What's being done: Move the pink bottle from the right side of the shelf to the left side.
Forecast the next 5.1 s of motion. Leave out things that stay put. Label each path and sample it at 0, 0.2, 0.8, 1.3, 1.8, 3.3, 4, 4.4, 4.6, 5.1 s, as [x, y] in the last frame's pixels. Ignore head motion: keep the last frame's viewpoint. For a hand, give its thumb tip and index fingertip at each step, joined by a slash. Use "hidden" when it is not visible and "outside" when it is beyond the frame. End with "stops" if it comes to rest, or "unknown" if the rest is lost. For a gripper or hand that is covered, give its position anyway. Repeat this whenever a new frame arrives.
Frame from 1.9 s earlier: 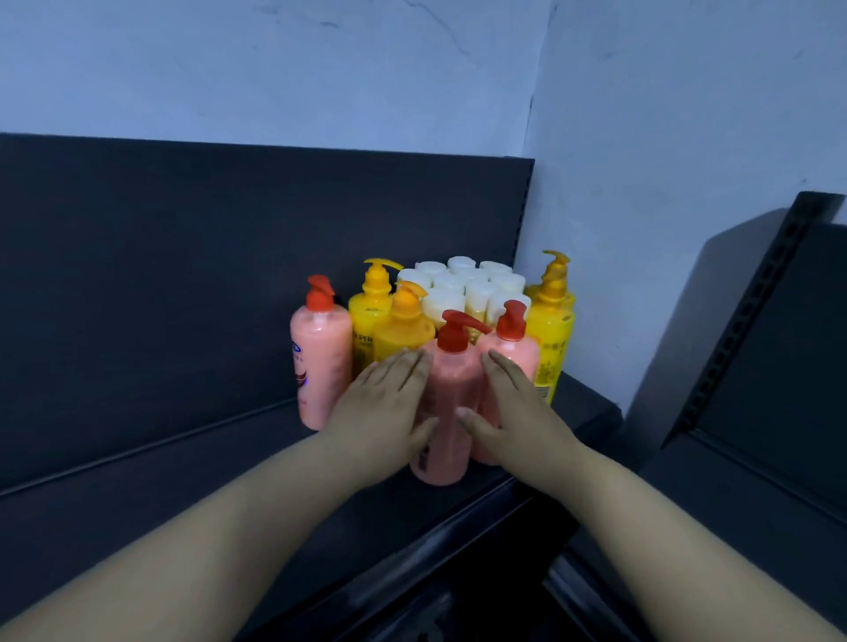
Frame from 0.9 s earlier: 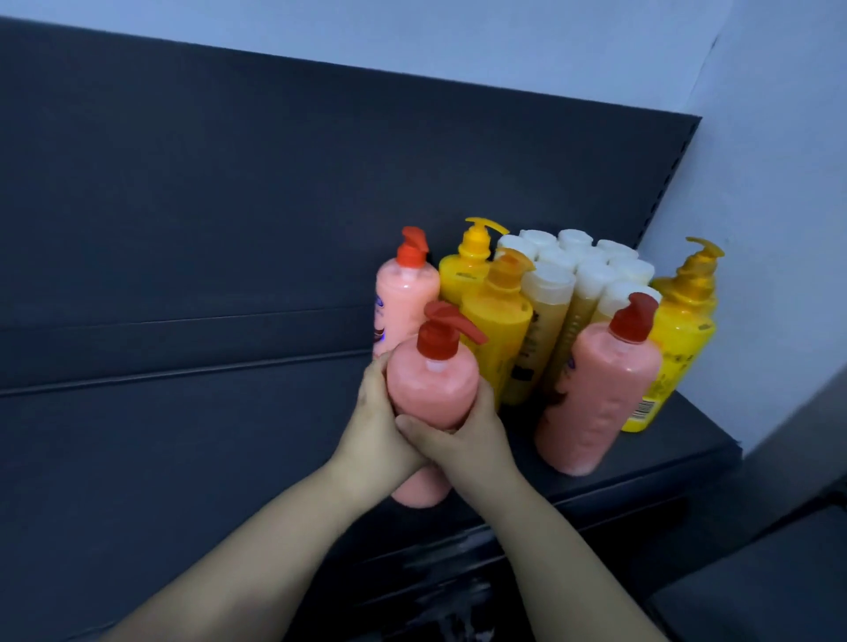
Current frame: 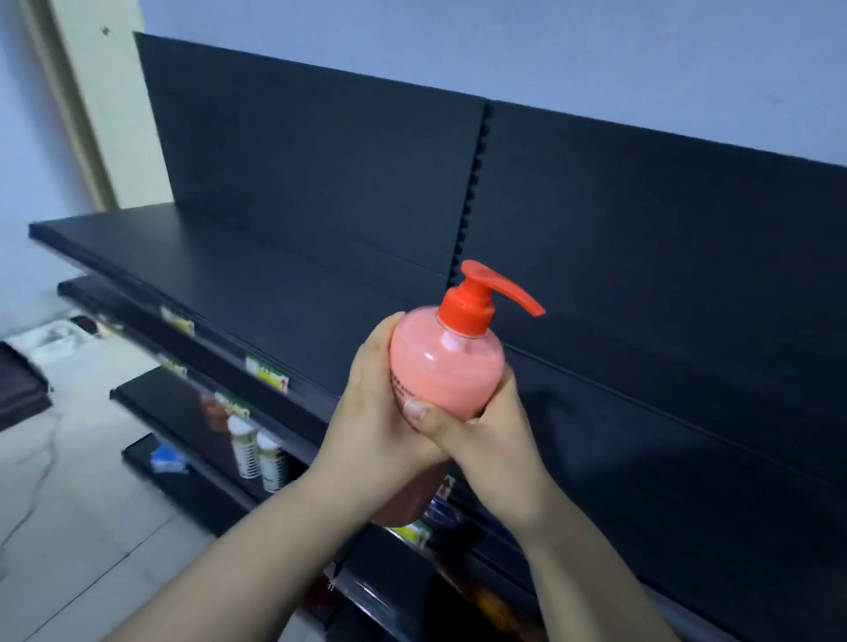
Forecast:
pink pump bottle: [437, 397] [372, 360] [295, 258] [258, 238] [272, 223] hidden hidden hidden hidden hidden
left hand: [486, 433]/[438, 314] [408, 377]/[363, 281] [315, 253]/[292, 192] [261, 244]/[246, 188] [265, 226]/[262, 184] [453, 461]/[516, 413] outside outside outside outside
right hand: [403, 412]/[444, 346] [339, 369]/[380, 317] [270, 250]/[305, 240] [224, 226]/[271, 218] [244, 215]/[284, 205] [452, 461]/[546, 445] outside outside outside outside

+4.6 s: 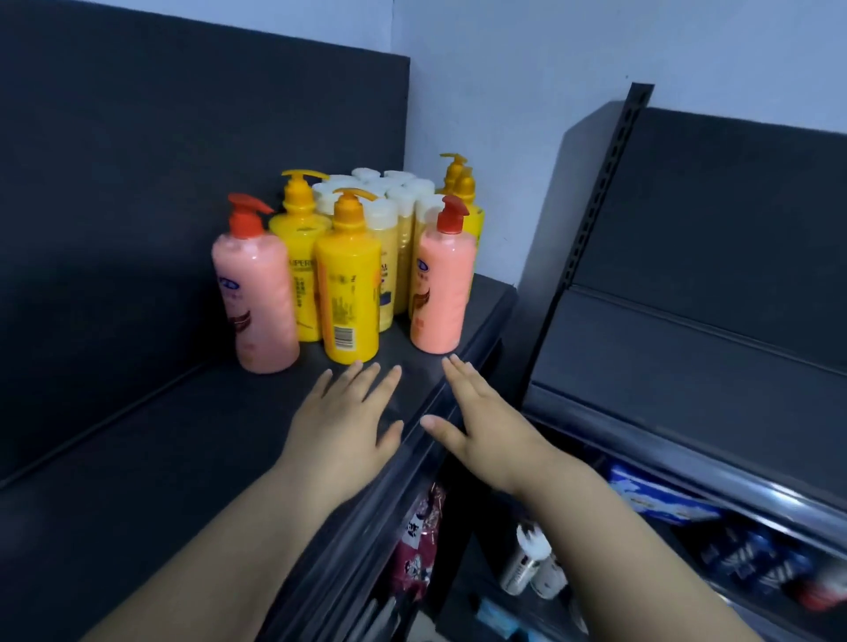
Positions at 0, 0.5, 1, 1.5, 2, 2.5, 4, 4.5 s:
pink pump bottle: [442, 283] [444, 277] [430, 283] [435, 284] [366, 322] hidden hidden hidden
left hand: [403, 417]/[397, 356] [435, 320]/[422, 280] [450, 297]/[409, 252] [468, 292]/[408, 264] [416, 343]/[346, 287] unknown
right hand: [421, 416]/[444, 350] [435, 269]/[468, 225] [433, 283]/[434, 228] [431, 298]/[445, 256] [372, 361]/[364, 274] unknown

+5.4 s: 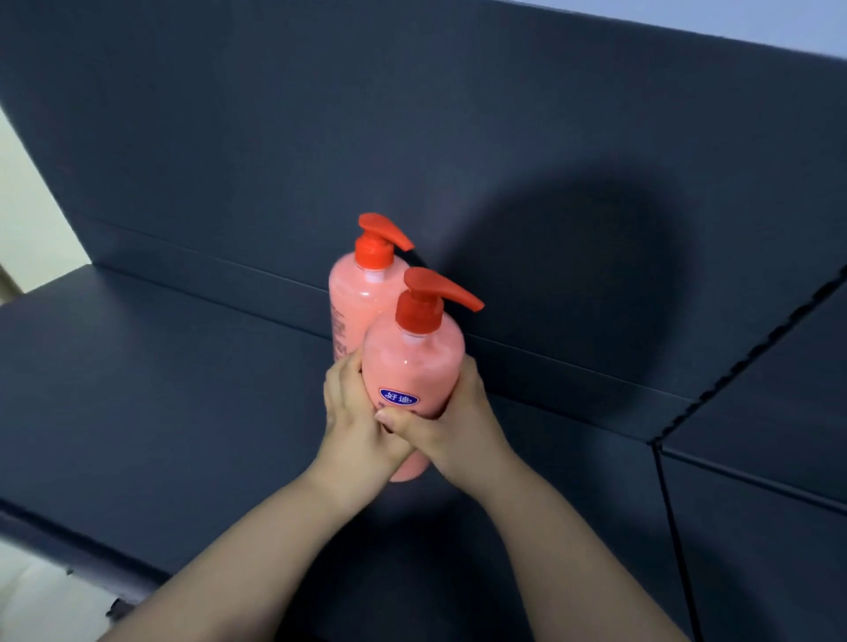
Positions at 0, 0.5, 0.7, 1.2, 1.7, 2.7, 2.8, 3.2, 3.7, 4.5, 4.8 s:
pink pump bottle: [412, 377] [406, 361] [401, 352] [408, 351] stops
left hand: [429, 420]/[373, 351] [407, 398]/[360, 349] [386, 392]/[352, 358] [404, 469]/[427, 427] outside unknown
right hand: [373, 423]/[423, 352] [357, 394]/[408, 342] [366, 383]/[420, 360] [406, 448]/[471, 401] outside unknown

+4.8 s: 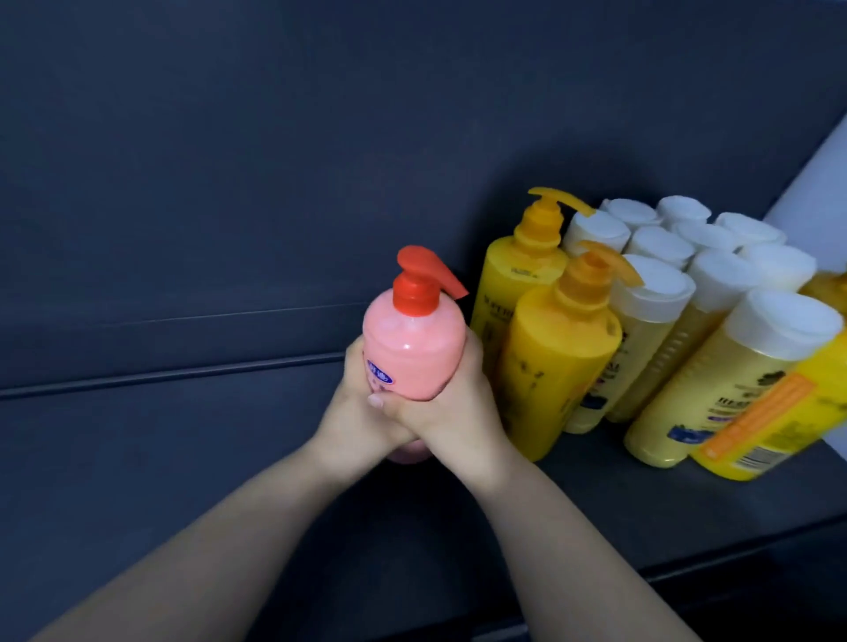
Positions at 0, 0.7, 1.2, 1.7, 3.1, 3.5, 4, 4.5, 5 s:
pink pump bottle: [413, 360] [47, 542] outside outside outside outside outside outside hidden
left hand: [445, 418]/[418, 348] outside unknown
right hand: [364, 408]/[436, 319] outside unknown

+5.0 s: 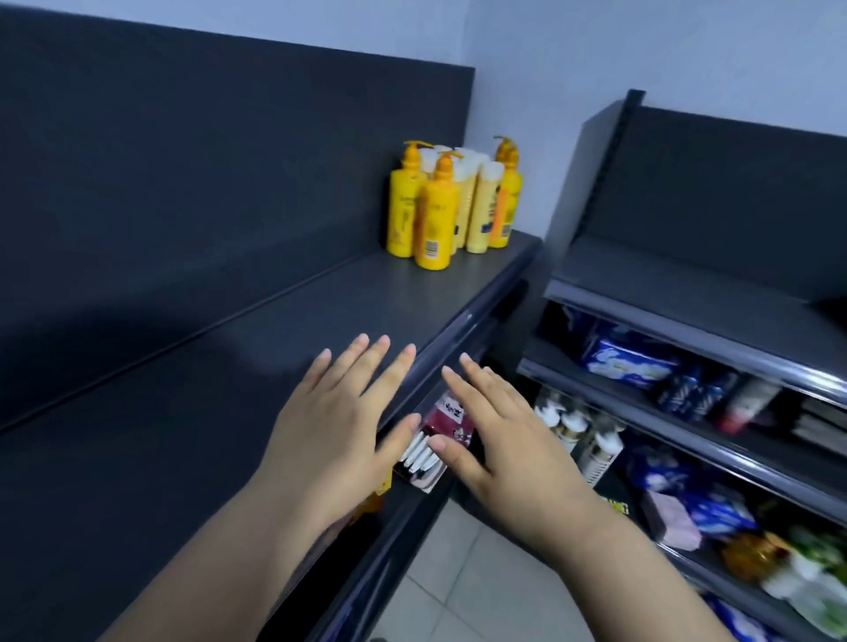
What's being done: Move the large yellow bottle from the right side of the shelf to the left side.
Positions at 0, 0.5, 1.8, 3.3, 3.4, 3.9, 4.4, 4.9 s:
large yellow pump bottle: [437, 217] [437, 217] [437, 217] [450, 226] [449, 226] [450, 224] [410, 260] [233, 381]
left hand: [413, 412]/[403, 351] [435, 290]/[431, 250] [477, 242]/[459, 223] [472, 238]/[425, 217] [471, 240]/[431, 217] [468, 243]/[423, 223] [439, 279]/[378, 254] [292, 413]/[151, 383]
right hand: [429, 438]/[438, 352] [452, 293]/[460, 249] [487, 218]/[480, 193] [454, 230]/[453, 196] [455, 230]/[452, 197] [459, 229]/[450, 198] [409, 281]/[397, 234] [241, 456]/[194, 328]

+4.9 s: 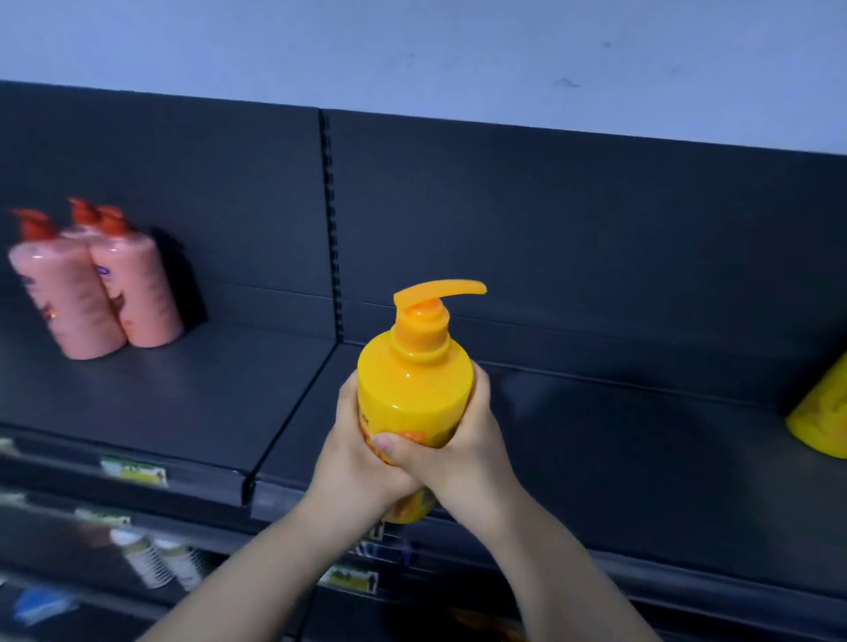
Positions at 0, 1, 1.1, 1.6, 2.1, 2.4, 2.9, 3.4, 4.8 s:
large yellow pump bottle: [414, 400] [240, 323] [216, 318] [186, 292] [215, 270] [225, 266] [234, 271] [216, 280] hidden
left hand: [445, 463]/[387, 366] [279, 369]/[235, 316] [254, 363]/[218, 311] [222, 337]/[229, 300] [246, 308]/[250, 276] [252, 302]/[257, 277] [250, 321]/[244, 282] [301, 369]/[318, 323] [813, 495]/[840, 437]
right hand: [370, 450]/[433, 350] [213, 355]/[265, 298] [190, 350]/[244, 297] [167, 320]/[230, 281] [207, 289]/[261, 262] [210, 279]/[270, 259] [219, 286]/[279, 268] [300, 367]/[329, 319] [840, 540]/outside

